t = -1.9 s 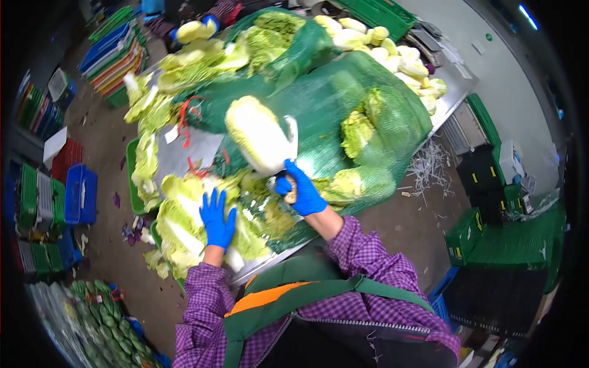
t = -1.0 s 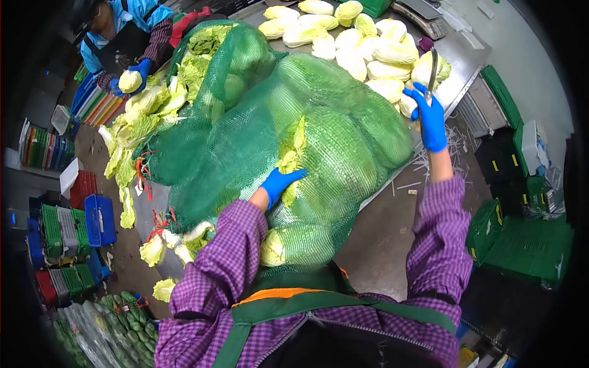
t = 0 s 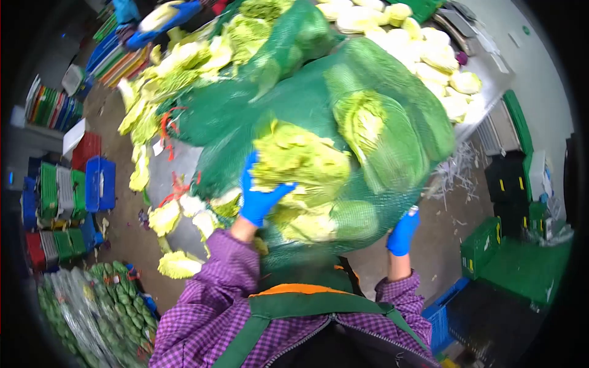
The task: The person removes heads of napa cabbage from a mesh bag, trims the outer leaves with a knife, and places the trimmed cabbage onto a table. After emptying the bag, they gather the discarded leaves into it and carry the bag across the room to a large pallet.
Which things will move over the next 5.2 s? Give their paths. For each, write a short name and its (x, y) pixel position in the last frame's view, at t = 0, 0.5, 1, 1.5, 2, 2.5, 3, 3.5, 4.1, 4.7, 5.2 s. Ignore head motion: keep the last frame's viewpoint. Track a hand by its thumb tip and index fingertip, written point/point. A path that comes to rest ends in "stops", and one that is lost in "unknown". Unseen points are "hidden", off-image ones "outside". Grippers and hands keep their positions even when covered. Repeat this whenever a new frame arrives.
curved knife: (414, 209) (213, 229) (188, 243) (189, 237) (193, 230) (154, 232) (161, 233) (157, 235) (168, 239) (152, 245) (184, 209)
napa cabbage: (302, 164) (180, 254) (164, 251) (170, 243) (169, 240) (145, 254) (159, 260) (152, 265) (154, 270) (156, 267) (160, 262)
left hand: (289, 184)/(267, 154) (158, 269)/(166, 263) (174, 265)/(146, 240) (186, 258)/(161, 228) (178, 253)/(160, 225) (150, 271)/(132, 244) (156, 267)/(145, 254) (139, 260)/(137, 251) (145, 268)/(141, 259) (134, 272)/(127, 266) (161, 291)/(141, 268)
right hand: (406, 203)/(404, 195) (213, 240)/(209, 223) (198, 258)/(199, 250) (199, 252)/(202, 246) (204, 241)/(206, 236) (165, 251)/(161, 236) (166, 255)/(172, 242) (166, 256)/(170, 247) (162, 260)/(170, 219) (159, 271)/(155, 234) (186, 225)/(184, 205)

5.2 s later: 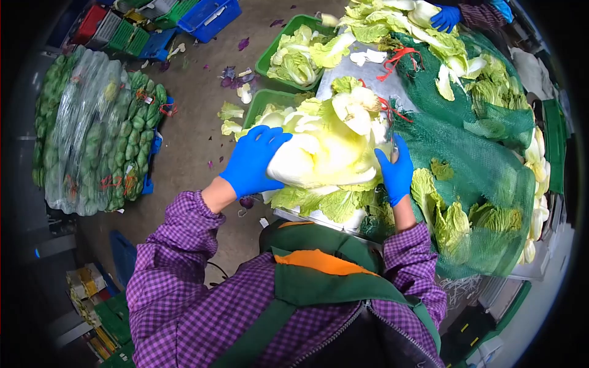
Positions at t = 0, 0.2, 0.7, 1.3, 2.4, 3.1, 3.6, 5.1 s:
curved knife: (391, 140) (375, 141) (314, 97) (260, 123) (382, 147) (527, 272) (553, 240) (368, 168)
napa cabbage: (318, 155) (309, 155) (239, 146) (253, 183) (358, 132) (536, 251) (548, 235) hidden
napa cabbage: hidden hidden hidden hidden (493, 218) (493, 218) (488, 228) (329, 138)
left hand: (284, 184)/(292, 139) (272, 182)/(276, 135) (213, 160)/(192, 122) (227, 198)/(225, 136) (326, 151)/(359, 152) (487, 217)/(487, 201) (485, 245)/(499, 221) (336, 170)/(334, 119)
right hand: (376, 152)/(392, 136) (357, 151)/(376, 135) (299, 110)/(295, 109) (264, 154)/(269, 136) (360, 182)/(367, 152) (526, 265)/(525, 265) (548, 237)/(548, 230) (361, 177)/(364, 168)

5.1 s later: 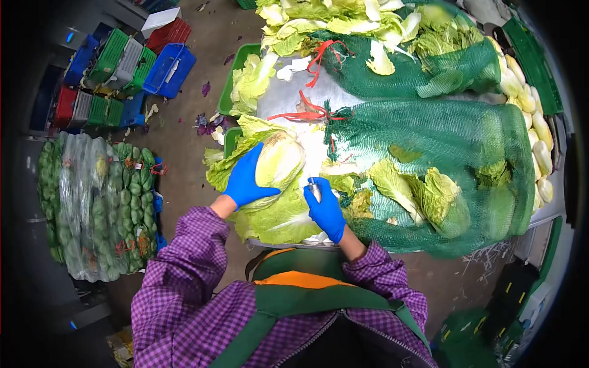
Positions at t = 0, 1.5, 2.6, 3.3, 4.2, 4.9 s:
curved knife: (311, 179) (302, 182) (289, 168) (301, 159) (264, 158) (268, 180)
napa cabbage: (269, 164) (272, 172) (271, 191) (270, 192) (207, 175) (211, 151)
left hand: (277, 193)/(262, 146) (278, 193)/(268, 152) (254, 200)/(246, 170) (244, 210)/(245, 188) (196, 194)/(183, 160) (197, 181)/(214, 165)
right hand: (305, 191)/(309, 180) (306, 194)/(310, 193) (269, 189)/(293, 150) (279, 171)/(294, 161) (258, 182)/(262, 182) (252, 186)/(257, 173)

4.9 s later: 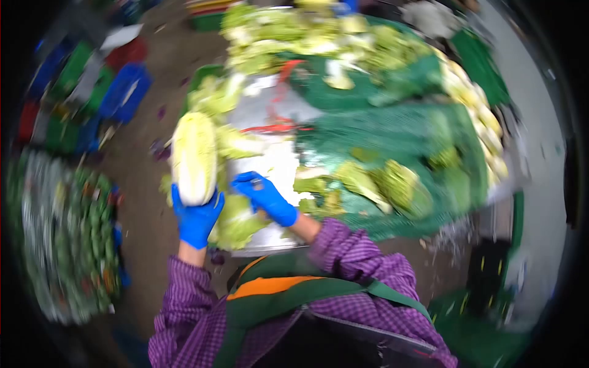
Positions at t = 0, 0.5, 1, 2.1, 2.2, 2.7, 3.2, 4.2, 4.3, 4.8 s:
curved knife: (253, 184) (451, 167) (502, 158) (347, 159) (313, 173) (276, 195) (272, 189) (271, 190) (271, 187) (263, 183)
napa cabbage: (195, 158) (451, 138) (511, 146) hidden hidden hidden hidden hidden hidden hidden
napa cabbage: (446, 158) (446, 158) (446, 158) (275, 198) (257, 206) (254, 193) (251, 187) (252, 183) (253, 181) (233, 181)
left hand: (185, 187)/(199, 172) (434, 179)/(427, 153) (435, 146)/(429, 150) (246, 226)/(248, 192) (231, 222)/(234, 192) (258, 213)/(241, 168) (255, 210)/(241, 167) (254, 203)/(242, 164) (255, 201)/(241, 163) (234, 211)/(208, 169)
right hand: (240, 190)/(240, 179) (446, 172)/(433, 165) (510, 151)/(507, 152) (359, 193)/(360, 170) (324, 202)/(322, 185) (279, 220)/(283, 213) (276, 211)/(279, 206) (277, 212)/(281, 206) (277, 209)/(279, 199) (276, 195)/(263, 168)

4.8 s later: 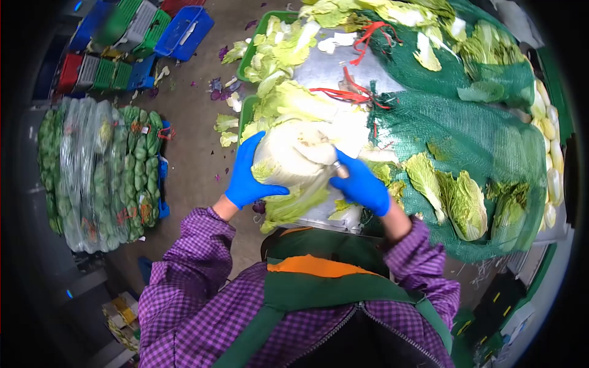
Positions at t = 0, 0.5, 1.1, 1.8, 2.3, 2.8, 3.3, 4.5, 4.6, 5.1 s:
curved knife: (324, 163) (338, 151) (303, 117) (304, 124) (295, 120) (309, 115) (292, 110) (287, 153) (324, 155) (539, 212)
napa cabbage: (290, 156) (314, 156) (294, 156) (300, 161) (305, 164) (297, 162) (244, 144) (245, 131) (289, 122) (516, 151)
left hand: (285, 188)/(263, 134) (289, 170)/(276, 140) (277, 172)/(258, 147) (274, 172)/(267, 145) (287, 189)/(279, 162) (282, 190)/(287, 146) (227, 178)/(212, 115) (219, 164)/(240, 145) (266, 163)/(278, 139) (522, 205)/(534, 187)
right hand: (336, 181)/(328, 144) (349, 172)/(340, 138) (323, 137)/(318, 123) (292, 151)/(309, 133) (298, 155)/(311, 154) (304, 148)/(314, 153) (293, 148)/(307, 147) (272, 165)/(278, 133) (305, 177)/(313, 139) (534, 207)/(534, 201)

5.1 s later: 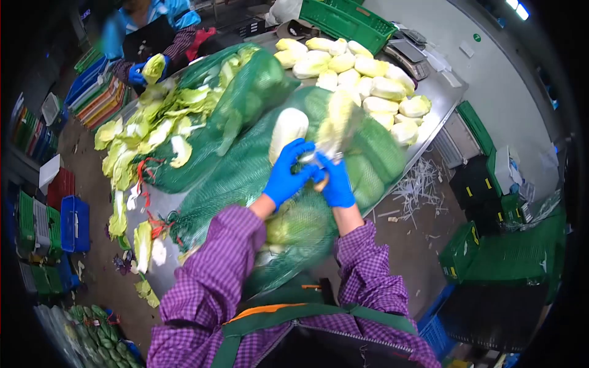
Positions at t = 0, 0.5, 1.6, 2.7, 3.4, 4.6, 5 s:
curved knife: (336, 147) (395, 129) (351, 93) (267, 148) (174, 292) (172, 280) (172, 280)
napa cabbage: (289, 133) (288, 100) (322, 67) (322, 67) hidden hidden hidden
napa cabbage: hidden hidden (315, 125) (263, 169) (144, 295) (143, 286) (130, 297)
green mesh bag: (294, 189) (294, 189) (306, 161) (296, 179) stops
pale cabbage leaf: (337, 120) (381, 119) (293, 145) hidden hidden hidden hidden
left hand: (306, 171)/(299, 145) (298, 98)/(273, 88) (279, 101)/(267, 84) (239, 186)/(256, 181) (167, 306)/(142, 281) (167, 301)/(143, 278) (152, 310)/(130, 286)
right hand: (321, 155)/(319, 151) (372, 148)/(369, 143) (343, 108)/(348, 109) (246, 204)/(244, 189) (177, 299)/(174, 289) (183, 293)/(184, 288) (181, 291)/(184, 291)

